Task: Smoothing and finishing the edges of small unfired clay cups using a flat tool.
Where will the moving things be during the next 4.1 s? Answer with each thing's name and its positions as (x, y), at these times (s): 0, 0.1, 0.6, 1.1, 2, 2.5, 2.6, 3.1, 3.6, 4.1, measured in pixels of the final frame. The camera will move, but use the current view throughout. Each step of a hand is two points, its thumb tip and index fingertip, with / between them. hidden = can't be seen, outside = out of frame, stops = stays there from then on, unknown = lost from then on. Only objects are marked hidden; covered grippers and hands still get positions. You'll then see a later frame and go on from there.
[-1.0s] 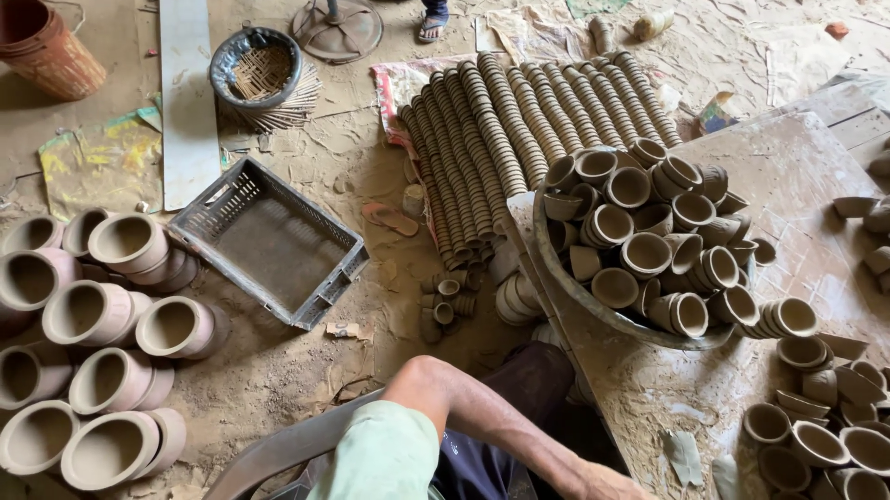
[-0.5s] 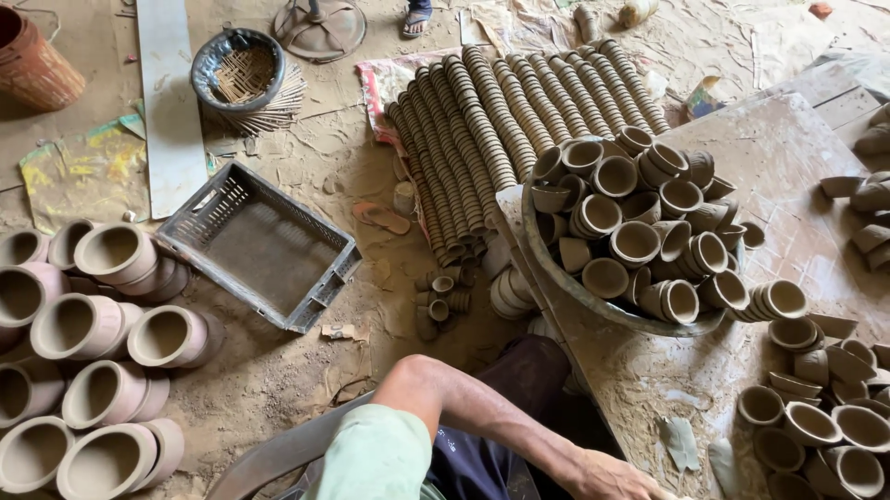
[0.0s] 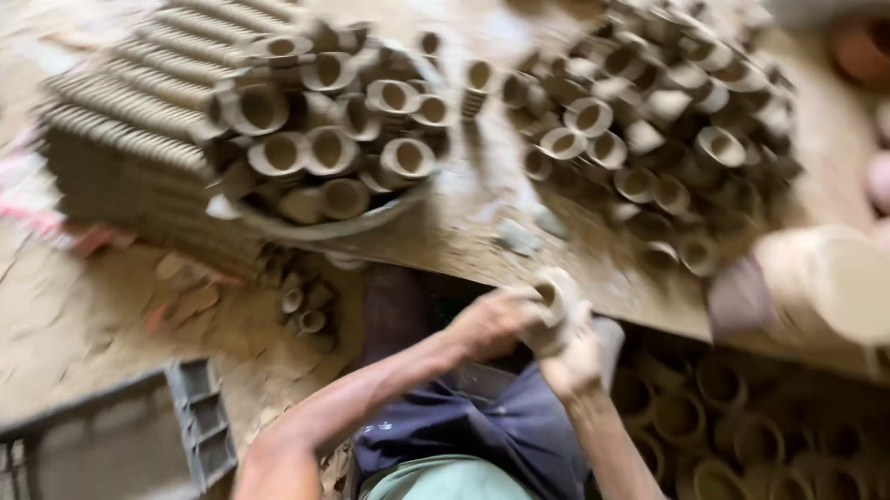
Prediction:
small ribbed clay cup: (548, 297) (543, 295) (543, 295) (542, 273) (540, 275) (551, 283) (531, 266) (552, 289) (540, 279) (555, 303)
flat grey smoothing pad: (562, 317) (560, 318) (574, 277) (579, 298) (587, 292) (583, 275) (556, 290) (586, 264) (584, 308) (577, 275)
left hand: (523, 338)/(551, 327) (522, 328)/(548, 316) (528, 309)/(541, 308) (529, 284)/(544, 277) (529, 279)/(543, 275) (541, 300)/(542, 295) (532, 291)/(532, 288) (539, 301)/(534, 300) (523, 273)/(539, 274) (536, 317)/(556, 309)
right hand: (587, 298)/(551, 274) (587, 302)/(550, 279) (601, 280)/(562, 259) (603, 297)/(566, 276) (575, 311)/(583, 282) (553, 307)/(572, 259) (546, 316)/(564, 265) (590, 280)/(575, 249) (551, 328)/(577, 285) (607, 289)/(562, 268)

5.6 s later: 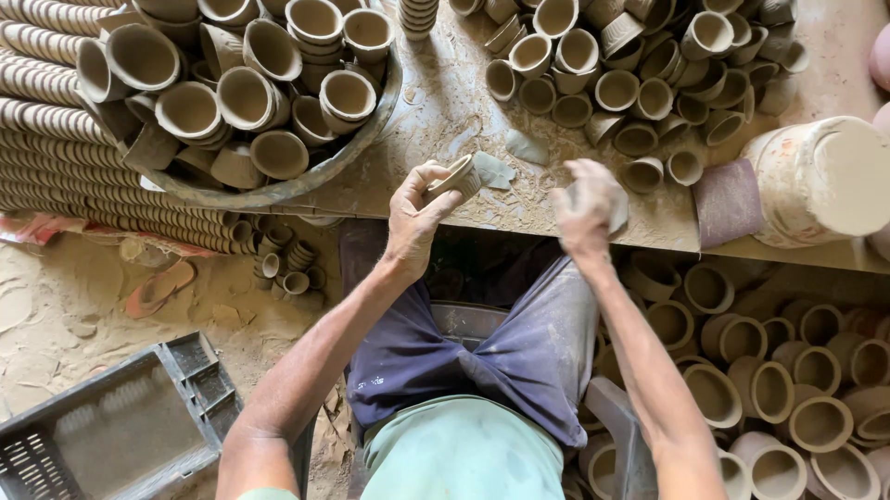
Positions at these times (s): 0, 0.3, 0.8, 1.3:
small ribbed clay cup: (455, 181) (446, 186) (447, 192) (442, 195)
flat grey smoothing pad: (609, 208) (583, 208) stops
small grey-green sandpaper scrap: (494, 171) (494, 171) (475, 167) hidden
left hand: (457, 196)/(448, 181) (442, 193)/(444, 173) (438, 197)/(447, 172) (431, 201)/(444, 175)
right hand: (555, 193)/(571, 167) (480, 184)/(496, 155) (486, 174)/(478, 142) (494, 171)/(472, 154)

